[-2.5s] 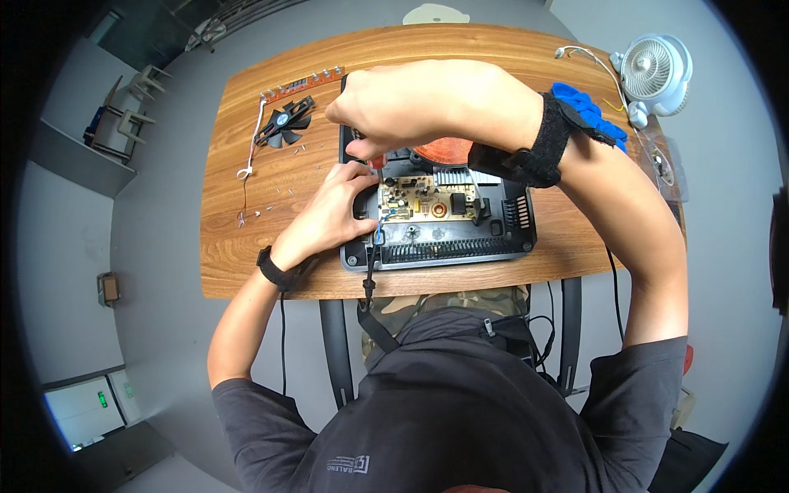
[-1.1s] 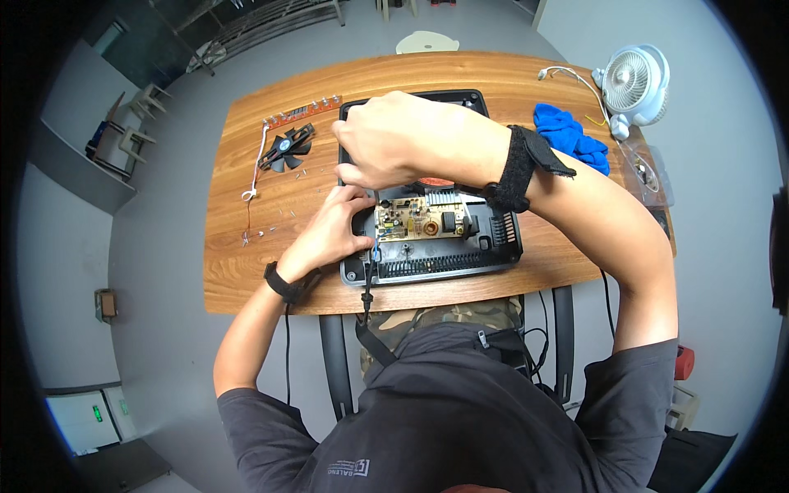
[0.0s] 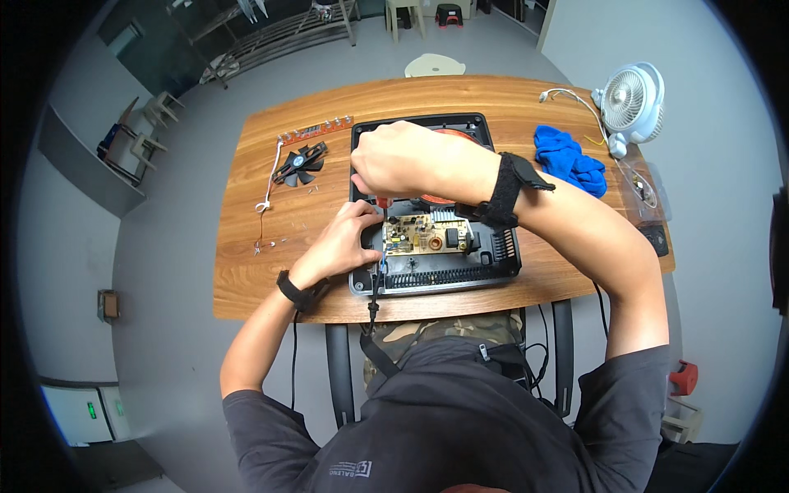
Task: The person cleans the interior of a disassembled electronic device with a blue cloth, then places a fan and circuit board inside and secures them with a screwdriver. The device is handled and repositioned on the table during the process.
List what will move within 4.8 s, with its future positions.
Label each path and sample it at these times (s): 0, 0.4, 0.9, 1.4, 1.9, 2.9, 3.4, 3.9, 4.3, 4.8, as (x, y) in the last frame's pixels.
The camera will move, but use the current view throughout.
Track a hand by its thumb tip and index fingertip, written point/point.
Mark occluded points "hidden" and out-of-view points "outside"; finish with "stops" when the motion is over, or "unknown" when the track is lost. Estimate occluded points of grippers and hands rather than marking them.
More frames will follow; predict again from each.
right hand: (367, 178)/(383, 178) (373, 188)/(364, 167) (383, 200)/(358, 175) (362, 203)/(376, 175) (383, 203)/(386, 187) (374, 194)/(371, 177) (382, 196)/(384, 185) (383, 204)/(388, 181) (377, 195)/(385, 177) (382, 194)/(388, 178)

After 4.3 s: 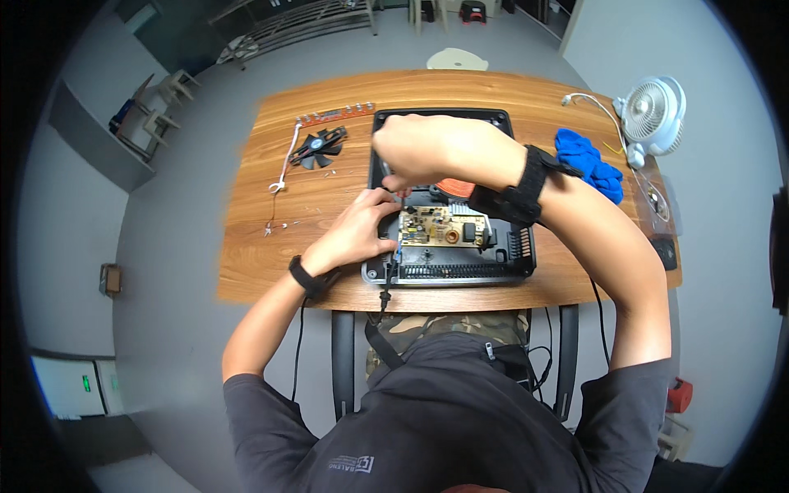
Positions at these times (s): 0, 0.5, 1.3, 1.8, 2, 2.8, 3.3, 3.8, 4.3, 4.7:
red and black screwdriver: (401, 191) (403, 192) (401, 195) (402, 195) (402, 197) (406, 174) stops
left hand: (395, 245)/(399, 205) (385, 236)/(392, 201) (304, 206)/(299, 203) (303, 202)/(300, 202) (310, 201)/(307, 199) (377, 214)/(376, 202) (376, 216)/(379, 204) stops
right hand: (399, 183)/(409, 166) (405, 183)/(411, 167) (403, 189)/(406, 175) (402, 192)/(402, 175) (402, 188)/(408, 175) (407, 171)/(418, 144) (405, 178)/(414, 154) stops

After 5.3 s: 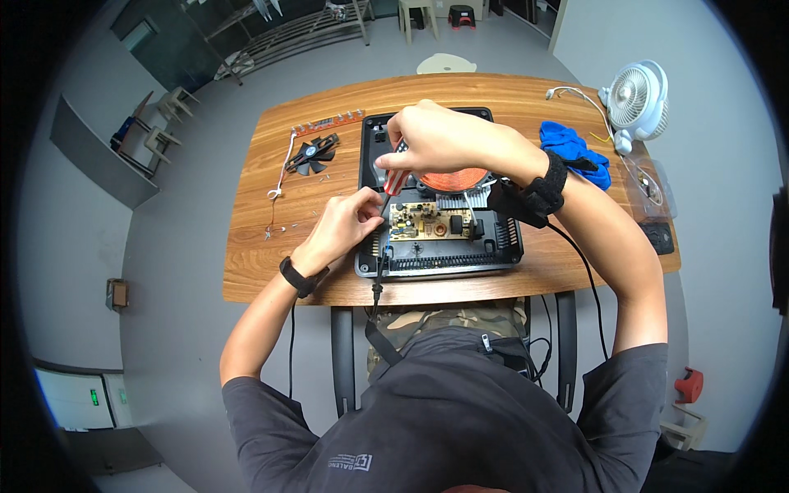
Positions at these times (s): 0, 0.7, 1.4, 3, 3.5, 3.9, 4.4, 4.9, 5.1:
red and black screwdriver: (396, 176) (400, 177) (393, 198) (390, 227) (388, 236) (387, 222) stops
left hand: (380, 221)/(378, 205) (386, 230)/(389, 204) (387, 243)/(396, 212) (382, 238)/(390, 213) (385, 241)/(389, 211) (385, 241)/(389, 211) (384, 245)/(387, 217) (383, 241)/(396, 205) (385, 241)/(392, 211)
right hand: (384, 167)/(408, 148) (388, 165)/(409, 148) (382, 191)/(394, 171) (382, 197)/(373, 180) (377, 205)/(367, 178) (378, 197)/(385, 188) (370, 204)/(366, 180) (385, 206)/(381, 187) (360, 205)/(383, 188)

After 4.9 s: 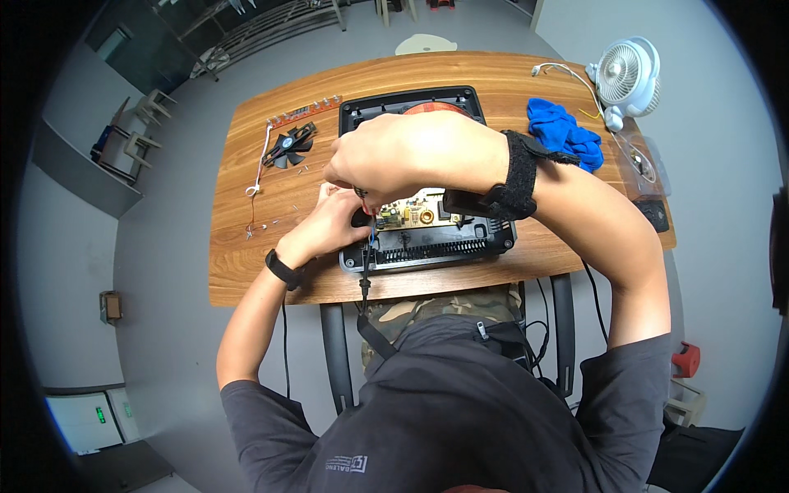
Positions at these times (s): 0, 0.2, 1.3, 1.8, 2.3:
left hand: (368, 232)/(379, 193) (370, 232)/(375, 200) (373, 232)/(380, 199) (369, 233)/(370, 209) (373, 232)/(372, 205)
right hand: (366, 197)/(361, 176) (339, 198)/(363, 178) (375, 189)/(365, 178) (380, 195)/(367, 182) (353, 197)/(361, 182)

